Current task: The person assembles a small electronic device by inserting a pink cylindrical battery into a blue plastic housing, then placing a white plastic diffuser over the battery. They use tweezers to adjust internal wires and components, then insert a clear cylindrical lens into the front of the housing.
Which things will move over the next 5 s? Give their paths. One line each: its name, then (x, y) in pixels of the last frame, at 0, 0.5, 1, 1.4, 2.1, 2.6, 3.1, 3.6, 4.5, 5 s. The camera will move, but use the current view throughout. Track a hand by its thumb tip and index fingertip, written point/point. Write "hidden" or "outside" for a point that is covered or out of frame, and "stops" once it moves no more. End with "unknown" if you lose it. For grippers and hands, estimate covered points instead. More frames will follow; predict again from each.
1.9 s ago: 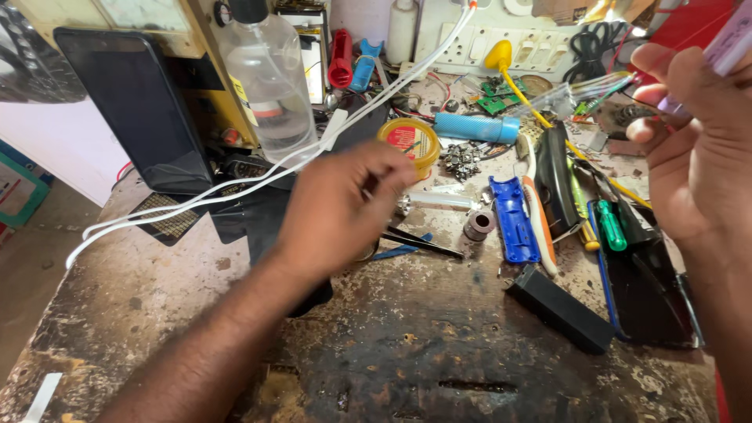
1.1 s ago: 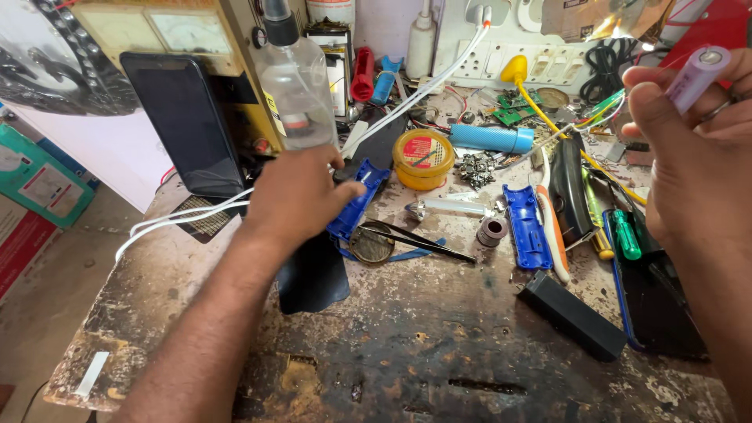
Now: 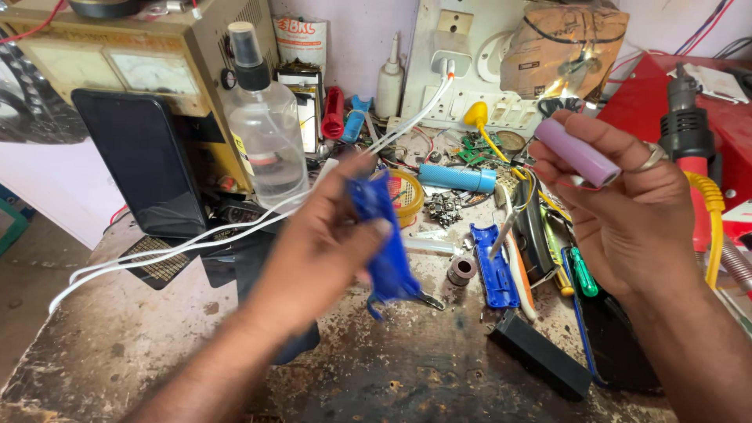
blue plastic housing half with strap: (382, 239) (421, 261) (423, 252) (415, 248) (427, 266) (420, 260) (405, 244) (402, 241) (394, 232) (385, 251)
pink cylindrical battery with wired circuit board and LEDs: (577, 153) (480, 222) (438, 252) (427, 257) (438, 277) (433, 268) (426, 246) (420, 245) (501, 309) (503, 325)
left hand: (383, 235)/(364, 162) (422, 266)/(397, 196) (414, 259)/(401, 197) (417, 249)/(400, 195) (425, 268)/(427, 217) (420, 260)/(419, 212) (414, 250)/(392, 186) (409, 245)/(394, 185) (402, 237)/(381, 158) (432, 264)/(399, 176)
right hand: (563, 178)/(567, 120) (501, 236)/(487, 203) (444, 281)/(436, 241) (446, 266)/(458, 241) (476, 242)/(460, 226) (470, 235)/(471, 211) (450, 285)/(465, 260) (496, 243)/(465, 215) (517, 209)/(476, 233) (474, 248)/(445, 245)

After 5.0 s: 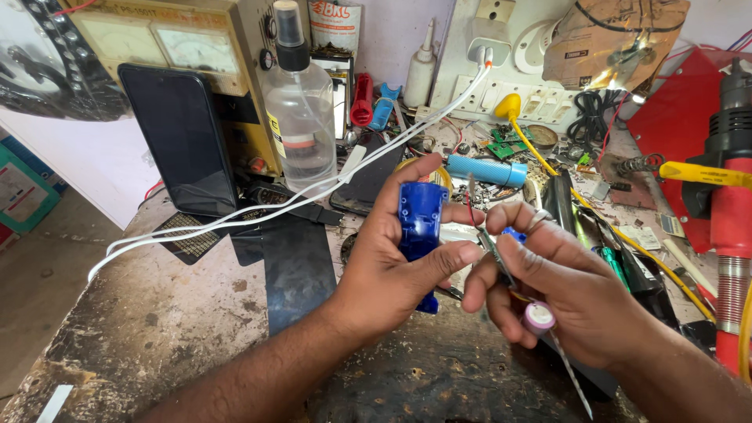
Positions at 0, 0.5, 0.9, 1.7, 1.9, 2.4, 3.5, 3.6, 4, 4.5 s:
blue plastic housing half with strap: (421, 235) (381, 214) (392, 221) (424, 240) (443, 229) (459, 214) stops
pink cylindrical battery with wired circuit board and LEDs: (537, 315) (454, 290) (450, 294) (485, 287) (487, 282) (515, 281) (493, 289) stops
left hand: (469, 250)/(437, 163) (432, 210)/(402, 138) (436, 216)/(417, 145) (411, 205)/(420, 158) (434, 216)/(431, 156) (446, 229)/(431, 150) (436, 216)/(439, 150) (436, 218)/(439, 152) (432, 213)/(432, 153) (435, 215)/(440, 158)
right hand: (511, 237)/(479, 233) (478, 283)/(454, 247) (489, 279)/(464, 264) (483, 253)/(467, 230) (489, 250)/(485, 215) (513, 249)/(517, 226) (487, 267)/(491, 252) (482, 265)/(485, 247) (498, 264)/(496, 244) (496, 269)/(493, 251)

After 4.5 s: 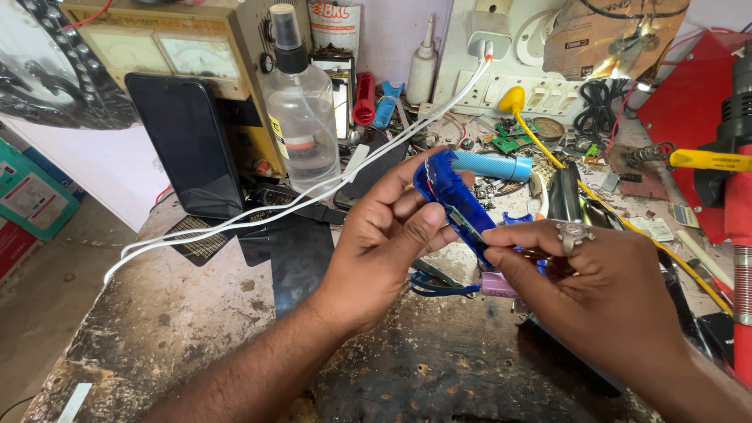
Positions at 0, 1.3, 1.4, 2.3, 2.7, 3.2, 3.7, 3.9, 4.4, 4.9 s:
blue plastic housing half with strap: (456, 208) (447, 206) (444, 203) (426, 186) (428, 187) (403, 161) (460, 208) (469, 229) (462, 248) (455, 253)
pink cylindrical battery with wired circuit board and LEDs: (499, 284) (486, 286) (497, 284) (452, 267) (454, 268) (461, 238) (515, 238) (504, 252) (493, 256) (481, 259)
left hand: (437, 210)/(441, 152) (452, 232)/(421, 151) (448, 223)/(410, 143) (428, 198)/(406, 138) (429, 197)/(402, 140) (406, 180)/(363, 124) (469, 235)/(439, 141) (471, 255)/(436, 157) (466, 254)/(434, 179) (458, 258)/(433, 170)
right hand: (500, 263)/(498, 245) (478, 272)/(479, 237) (474, 303)/(476, 235) (516, 259)/(491, 229) (515, 230)/(533, 211) (482, 262)/(481, 236) (530, 225)/(533, 186) (515, 244)/(508, 209) (501, 243)/(505, 212) (493, 243)/(494, 216)

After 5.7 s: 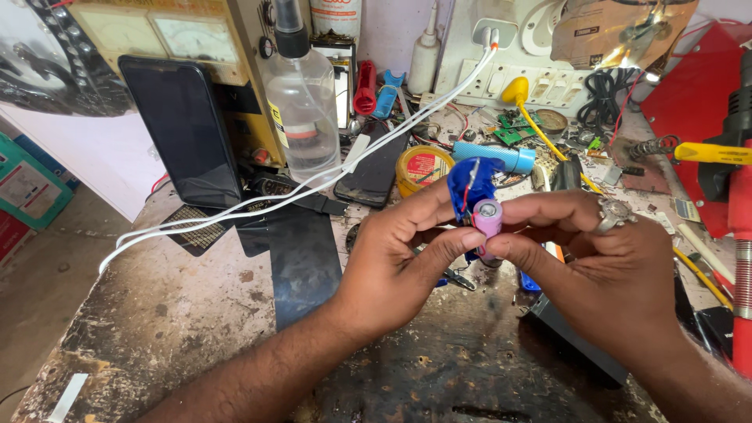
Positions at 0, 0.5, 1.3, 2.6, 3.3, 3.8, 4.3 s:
blue plastic housing half with strap: (472, 200) (466, 206) (395, 224) (439, 194) (466, 175) (506, 210) (515, 197)
pink cylindrical battery with wired circuit board and LEDs: (488, 223) (483, 229) (410, 236) (456, 199) (484, 201) (510, 227) (520, 214)
left hand: (474, 238)/(485, 183) (466, 251)/(473, 194) (406, 224)/(411, 200) (450, 199)/(396, 118) (483, 216)/(441, 130) (519, 248)/(522, 203) (529, 231)/(525, 177)
right hand: (506, 246)/(504, 219) (498, 258)/(499, 225) (461, 308)/(447, 223) (483, 268)/(496, 256) (504, 232)/(500, 204) (552, 206)/(555, 174) (544, 210)/(541, 192)

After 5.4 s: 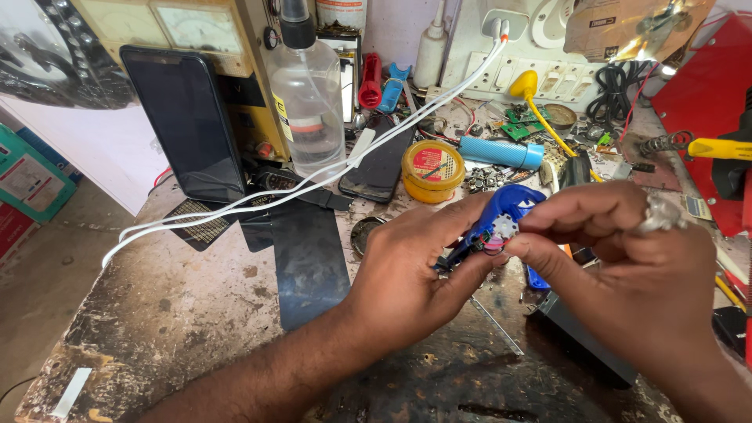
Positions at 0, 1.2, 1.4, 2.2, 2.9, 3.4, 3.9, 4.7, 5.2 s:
blue plastic housing half with strap: (493, 221) (528, 211) (532, 208) (524, 194) (510, 211) (526, 190) (524, 188) (517, 199) (520, 199)
pink cylindrical battery with wired circuit board and LEDs: (493, 246) hidden hidden (530, 212) (531, 205) (531, 200) (529, 206) (525, 211) (526, 213)
left hand: (498, 261)/(495, 200) (509, 238)/(522, 194) (516, 233)/(523, 196) (528, 231)/(533, 170) (525, 235)/(518, 185) (537, 216)/(529, 163) (535, 226)/(532, 173) (531, 231)/(531, 188) (533, 232)/(535, 195)
right hand: (524, 244)/(536, 217) (528, 245)/(535, 206) (530, 242)/(541, 204) (538, 207)/(548, 152) (529, 231)/(534, 207) (545, 207)/(555, 195) (555, 203)/(549, 181) (541, 214)/(533, 197) (543, 211)/(545, 203)

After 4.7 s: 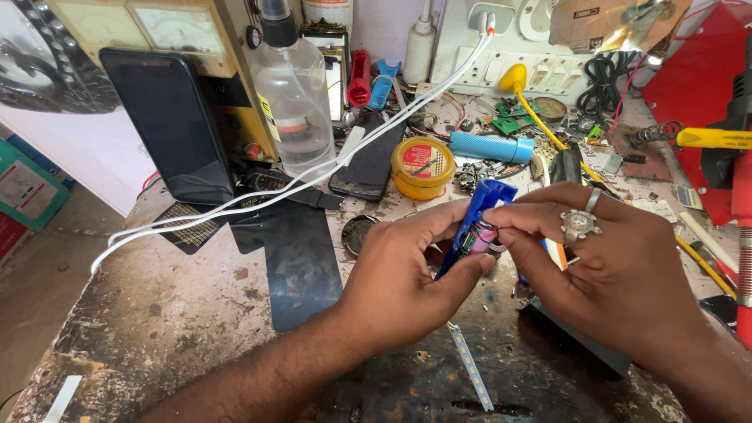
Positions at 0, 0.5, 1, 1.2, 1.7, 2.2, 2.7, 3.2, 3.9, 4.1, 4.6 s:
blue plastic housing half with strap: (474, 224) (478, 223) (469, 229) (463, 236) (473, 220) (455, 207) (428, 232) (444, 209) (468, 216) (467, 215) (489, 212)
pink cylindrical battery with wired circuit board and LEDs: (483, 239) (486, 240) (476, 243) (472, 252) (480, 235) (464, 224) (439, 245) (446, 231) (476, 234) (472, 239) (494, 231)
left hand: (490, 264)/(490, 209) (494, 264)/(497, 217) (479, 267)/(483, 222) (477, 272)/(479, 229) (486, 245)/(481, 204) (466, 239)/(452, 184) (442, 268)/(421, 207) (458, 254)/(444, 194) (484, 252)/(474, 200) (478, 258)/(476, 207) (498, 251)/(498, 200)
right hand: (504, 241)/(493, 220) (506, 238)/(508, 227) (496, 240)/(487, 223) (485, 242)/(488, 235) (494, 230)/(500, 214) (473, 250)/(486, 210) (487, 239)/(477, 194) (500, 234)/(494, 198) (495, 227)/(498, 208) (517, 246)/(490, 209) (521, 212)/(512, 198)

